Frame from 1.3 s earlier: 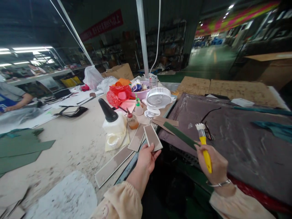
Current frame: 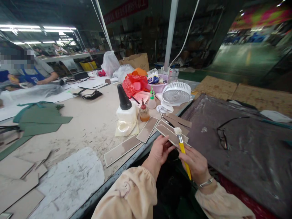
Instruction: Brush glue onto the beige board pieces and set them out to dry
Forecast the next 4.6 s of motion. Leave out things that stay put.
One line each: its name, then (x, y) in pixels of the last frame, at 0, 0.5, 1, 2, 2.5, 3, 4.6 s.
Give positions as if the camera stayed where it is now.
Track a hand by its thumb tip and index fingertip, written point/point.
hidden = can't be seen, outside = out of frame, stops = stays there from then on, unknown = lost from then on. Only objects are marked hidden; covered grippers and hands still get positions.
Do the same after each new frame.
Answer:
yellow-handled glue brush: (183, 151) (190, 157) (188, 157) (153, 151) (133, 154) (133, 155) (68, 168)
medium beige board with pale border: (168, 136) (167, 146) (170, 147) (140, 145) (126, 147) (117, 153) hidden
long beige board with pale border: (123, 150) (123, 150) (123, 150) (90, 176) (75, 189) (29, 207) hidden
left hand: (169, 137)/(170, 135) (162, 141)/(160, 142) (163, 139)/(162, 141) (92, 176)/(98, 176) (79, 190)/(88, 188) (61, 196)/(75, 187) outside
right hand: (181, 156)/(178, 156) (176, 162)/(183, 161) (178, 157)/(185, 157) (146, 154)/(149, 153) (127, 161)/(128, 158) (122, 163)/(125, 158) (56, 184)/(66, 172)

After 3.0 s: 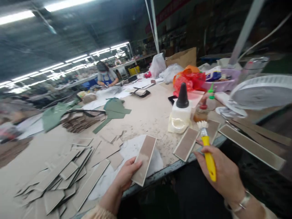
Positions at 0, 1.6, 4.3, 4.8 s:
yellow-handled glue brush: (208, 151) (144, 145) hidden hidden
long beige board with pale border: (145, 159) (33, 174) stops
short beige board with pale border: hidden hidden (73, 135) (71, 142)
left hand: (143, 162)/(145, 161) (101, 144)/(101, 143) (75, 136)/(73, 137) (77, 142)/(76, 140)
right hand: (193, 155)/(197, 152) (138, 153)/(141, 147) unknown

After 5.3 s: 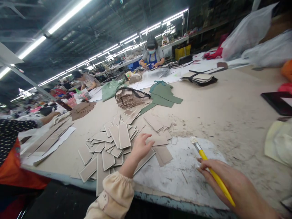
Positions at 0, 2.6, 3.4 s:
yellow-handled glue brush: (211, 170) outside (221, 185)
long pale backing board: hidden (193, 161) (194, 182)
left hand: (152, 139)/(152, 135) (178, 155)/(172, 154) (174, 189)/(175, 194)
right hand: (205, 174)/(201, 169) outside (212, 177)/(211, 181)

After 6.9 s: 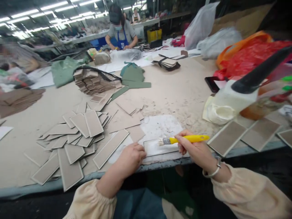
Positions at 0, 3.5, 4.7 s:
yellow-handled glue brush: (183, 140) hidden (190, 131)
left hand: (144, 156)/(143, 160) (137, 153)/(141, 153) (143, 153)/(145, 157)

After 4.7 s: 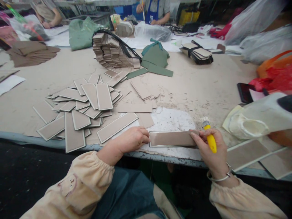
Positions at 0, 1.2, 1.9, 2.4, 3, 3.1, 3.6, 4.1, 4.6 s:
yellow-handled glue brush: (209, 135) (207, 135) (206, 135) (205, 134) (204, 134) (205, 134) (205, 134) (203, 134) (202, 134)
left hand: (149, 142)/(149, 146) (149, 142)/(149, 145) (148, 142)/(149, 145) (148, 142)/(150, 145) (151, 142)/(150, 142) (150, 142)/(151, 139) (149, 143)/(151, 135) (150, 142)/(152, 141) (150, 142)/(152, 141)
right hand: (192, 135)/(203, 135) (191, 135)/(200, 135) (191, 134)/(198, 135) (191, 134)/(198, 135) (190, 134)/(197, 135) (190, 134)/(197, 134) (190, 134)/(197, 134) (190, 133)/(196, 134) (189, 134)/(194, 135)

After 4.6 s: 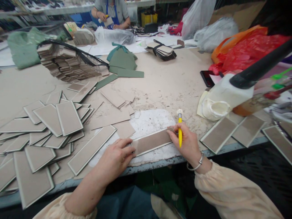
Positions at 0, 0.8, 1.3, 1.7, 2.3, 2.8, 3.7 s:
yellow-handled glue brush: (180, 128) (156, 150) (162, 146) (175, 140) (176, 138) (197, 140) (234, 150)
long pale backing board: (152, 142) (153, 142) (151, 143) (151, 142) (150, 143) (155, 149) (172, 155)
plain brown-beige strip: (152, 142) (153, 142) (151, 142) (151, 142) (150, 143) (155, 148) (173, 154)
left hand: (133, 153)/(136, 152) (134, 154)/(135, 152) (134, 154)/(134, 153) (133, 153)/(134, 154) (136, 148)/(133, 139) (139, 148)/(134, 150) (148, 158)/(146, 150)
right hand: (170, 132)/(174, 132) (150, 160)/(152, 155) (155, 157)/(157, 150) (168, 148)/(170, 143) (167, 144)/(170, 140) (185, 141)/(189, 144) (211, 145)/(217, 149)

